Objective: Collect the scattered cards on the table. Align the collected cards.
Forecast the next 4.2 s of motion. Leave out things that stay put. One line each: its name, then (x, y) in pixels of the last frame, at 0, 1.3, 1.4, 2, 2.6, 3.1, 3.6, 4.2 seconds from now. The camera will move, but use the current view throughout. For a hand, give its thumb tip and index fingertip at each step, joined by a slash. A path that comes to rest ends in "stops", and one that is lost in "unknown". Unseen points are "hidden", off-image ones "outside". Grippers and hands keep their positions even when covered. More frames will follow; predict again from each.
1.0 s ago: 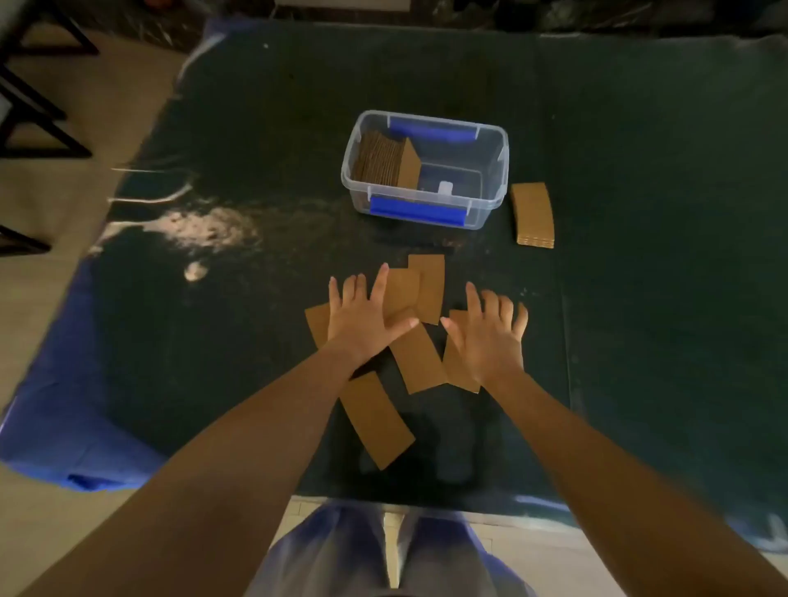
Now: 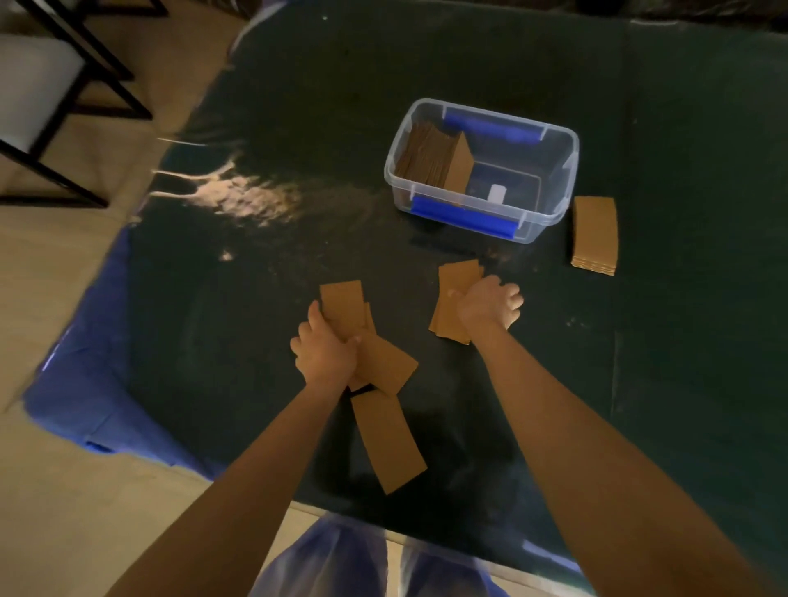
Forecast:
stack of brown cardboard cards: (595, 234) hidden hidden (587, 227) (612, 266) (436, 306) (455, 307) (440, 325)
bunch of brown cardboard cards: (362, 338) (620, 238) (647, 220) hidden hidden hidden hidden hidden
bunch of brown cardboard cards: (456, 299) (701, 245) (736, 237) hidden hidden hidden hidden hidden
left hand: (355, 337)/(311, 301) (617, 224)/(605, 177) (641, 203)/(622, 186) (603, 223)/(555, 195) (637, 253)/(620, 209) (437, 301)/(439, 248) (458, 345)/(474, 268) (446, 347)/(433, 276)

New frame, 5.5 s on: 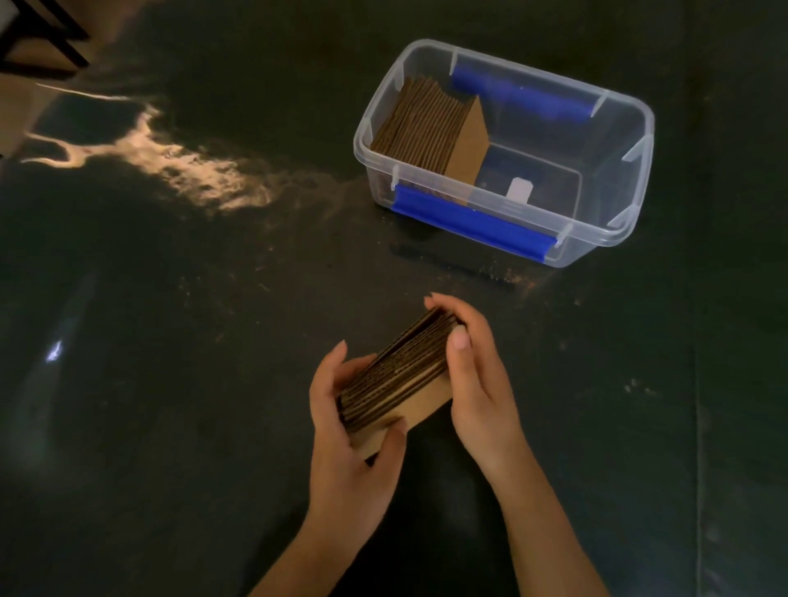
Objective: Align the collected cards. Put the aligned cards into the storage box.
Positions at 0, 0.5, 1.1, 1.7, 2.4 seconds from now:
stack of brown cardboard cards: (399, 382) (414, 380) (417, 375) (626, 116) (587, 170)
left hand: (406, 429)/(358, 340) (383, 417)/(379, 346) (398, 426)/(389, 348) (585, 197)/(582, 108) (620, 196)/(570, 186)
right hand: (454, 332)/(431, 303) (467, 385)/(453, 332) (457, 383)/(458, 319) (667, 114)/(654, 62) (599, 153)/(590, 157)

